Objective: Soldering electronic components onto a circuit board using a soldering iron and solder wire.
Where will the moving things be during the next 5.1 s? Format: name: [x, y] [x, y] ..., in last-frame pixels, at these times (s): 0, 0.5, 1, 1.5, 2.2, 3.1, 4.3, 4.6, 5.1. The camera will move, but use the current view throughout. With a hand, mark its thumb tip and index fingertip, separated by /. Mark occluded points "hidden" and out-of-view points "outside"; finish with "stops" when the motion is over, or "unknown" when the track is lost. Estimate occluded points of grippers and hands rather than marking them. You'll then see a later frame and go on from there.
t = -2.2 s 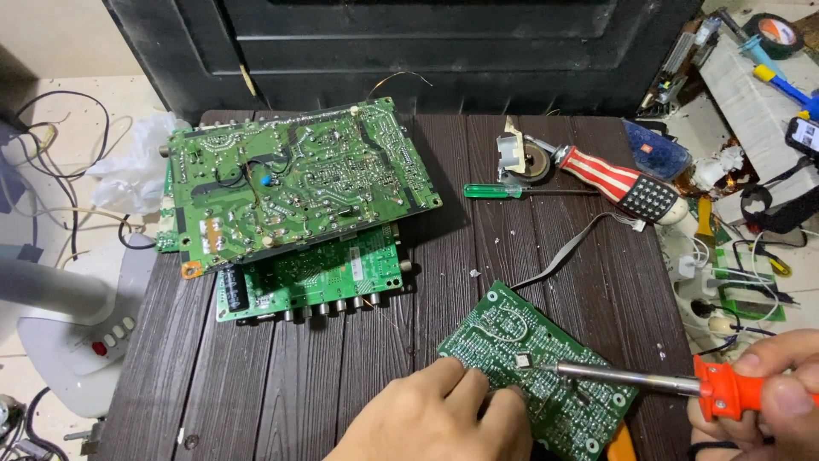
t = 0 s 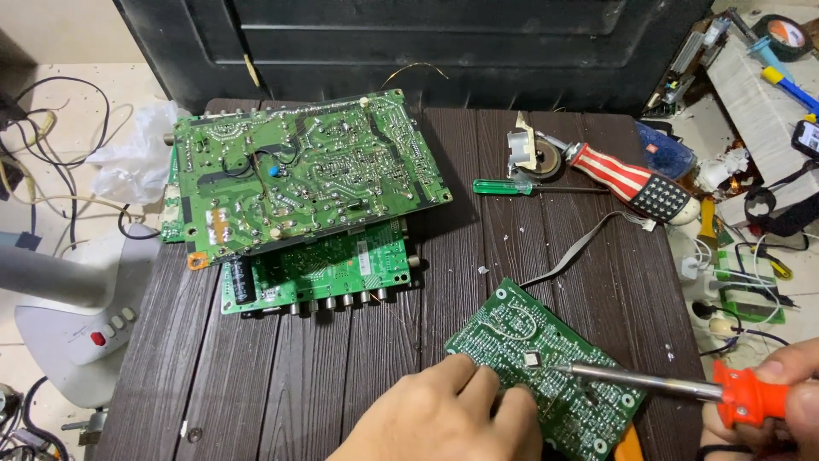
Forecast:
orange-handled soldering iron: hidden hidden hidden [763, 344] outside outside [696, 284] [685, 282] [680, 283]
left hand: [546, 406]/[493, 431] [546, 407]/[491, 432] [546, 410]/[491, 429] [480, 347]/[477, 350] [527, 395]/[503, 314] [506, 353]/[506, 323] [510, 338]/[490, 316] [512, 332]/[478, 324] [509, 339]/[484, 319]

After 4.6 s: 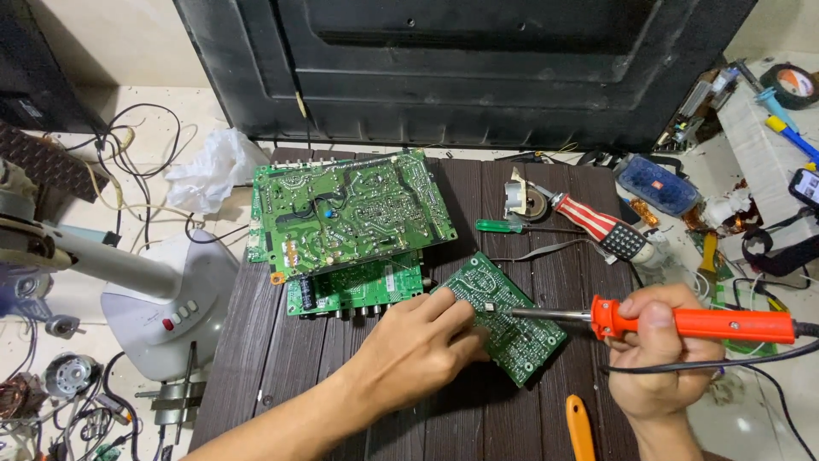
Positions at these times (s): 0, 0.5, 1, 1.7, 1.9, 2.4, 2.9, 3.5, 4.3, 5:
orange-handled soldering iron: [622, 318] [620, 318] [618, 317] [614, 313] [617, 314] [630, 316] [646, 313] [629, 313] [574, 326] [539, 332]
left hand: [491, 344]/[467, 337] [489, 349]/[472, 333] [489, 347]/[462, 338] [487, 346]/[462, 337] [487, 346]/[461, 337] [487, 339]/[465, 334] [520, 396]/[478, 357] [477, 404]/[461, 356] [472, 427]/[469, 376] outside/[472, 409]
right hand: [658, 307]/[629, 314] [656, 308]/[627, 315] [657, 305]/[628, 311] [655, 302]/[626, 307] [658, 303]/[631, 307] [676, 307]/[645, 310] [697, 313]/[664, 308] [564, 366]/[620, 346] [502, 384]/[562, 360] [484, 389]/[529, 359]

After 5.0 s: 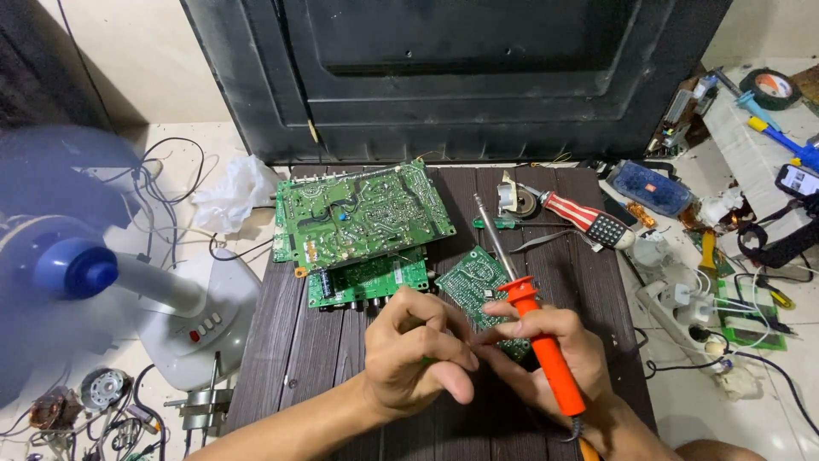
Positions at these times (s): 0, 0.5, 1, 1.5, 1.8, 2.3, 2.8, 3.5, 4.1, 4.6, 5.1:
orange-handled soldering iron: [527, 305] [577, 285] [645, 283] [619, 337] [603, 336] [599, 336] [598, 334] [586, 331] stops
thin solder wire: [475, 346] [499, 327] [482, 325] [478, 315] stops
left hand: [466, 390]/[467, 359] [485, 334]/[483, 328] [468, 329]/[462, 329] [463, 318]/[441, 331] [459, 314]/[436, 329] [457, 309]/[430, 327] [457, 311]/[431, 329] stops
right hand: [483, 360]/[519, 327] [517, 334]/[570, 314] [644, 311]/[651, 290] [675, 344]/[632, 346] [648, 336]/[614, 343] [640, 335]/[608, 342] [639, 336]/[609, 343] [630, 331]/[599, 338] stops

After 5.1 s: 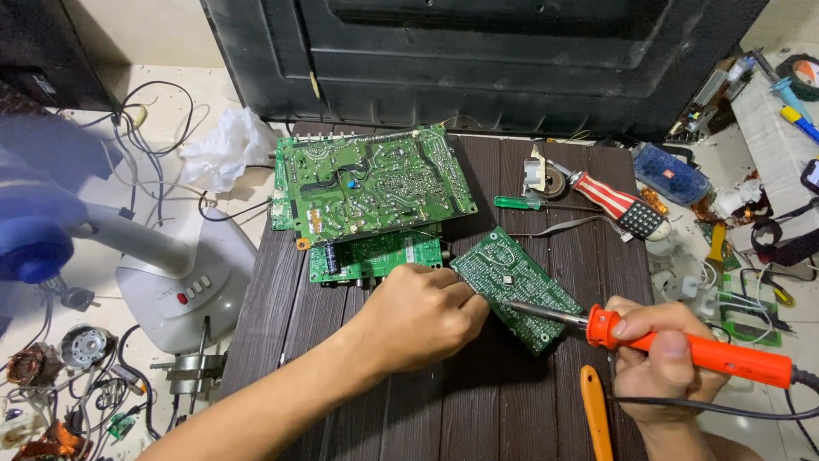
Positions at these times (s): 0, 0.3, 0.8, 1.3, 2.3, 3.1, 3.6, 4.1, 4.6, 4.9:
orange-handled soldering iron: [616, 330] [615, 330] [628, 336] [673, 338] [685, 327] [677, 324] [669, 326] [646, 332] [625, 332] [623, 331]
left hand: [476, 303]/[454, 321] [475, 302]/[455, 321] [460, 326]/[445, 327] [501, 306]/[480, 292] [481, 310]/[479, 306] [489, 307]/[465, 314] stops
right hand: [668, 336]/[630, 336] [669, 337]/[628, 336] [688, 351]/[641, 342] [759, 360]/[692, 355] [777, 357]/[707, 334] [763, 351]/[697, 335] [754, 349]/[691, 339] [720, 351]/[659, 342] [685, 344]/[635, 339] [679, 343]/[631, 337]

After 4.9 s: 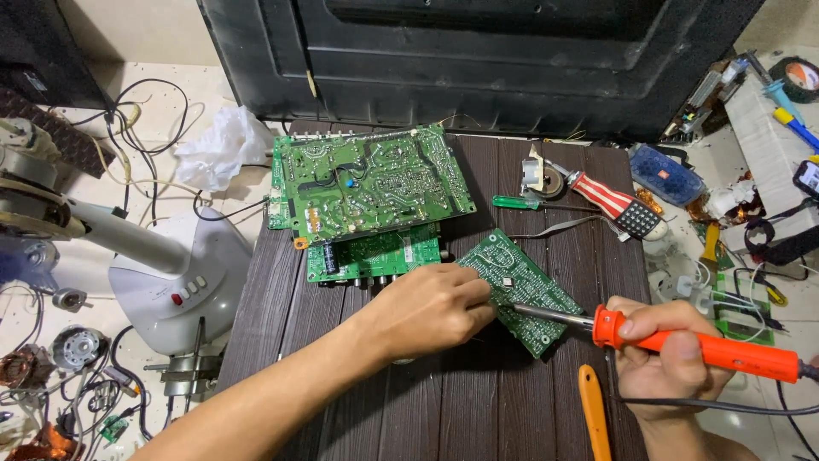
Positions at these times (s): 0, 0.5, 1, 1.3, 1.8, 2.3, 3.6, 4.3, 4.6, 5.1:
right hand: [678, 342]/[630, 337] [678, 342]/[629, 335] [677, 341]/[630, 334] [680, 342]/[632, 333] [682, 340]/[632, 334] [677, 344]/[630, 336] [677, 344]/[628, 335] [672, 343]/[627, 334] [670, 351]/[629, 344] [664, 367]/[623, 356]

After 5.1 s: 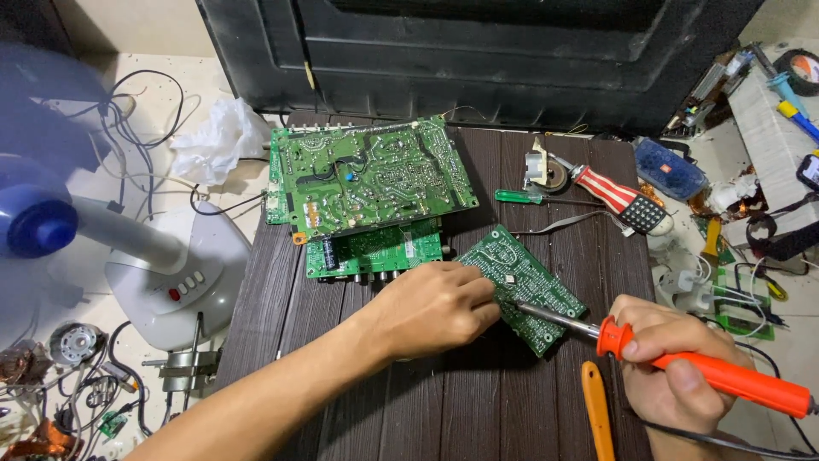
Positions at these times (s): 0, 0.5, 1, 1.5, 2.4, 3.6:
orange-handled soldering iron: [627, 343] [627, 342] [629, 342] [647, 318] [675, 272] [649, 281]
left hand: [488, 306]/[472, 315] [489, 306]/[470, 316] [488, 305]/[471, 316] [486, 306]/[469, 315] [514, 317]/[485, 311] [504, 302]/[482, 310]
right hand: [672, 366]/[629, 354] [674, 364]/[632, 355] [676, 365]/[633, 354] [663, 332]/[657, 337] [645, 304]/[657, 295] [629, 333]/[642, 305]

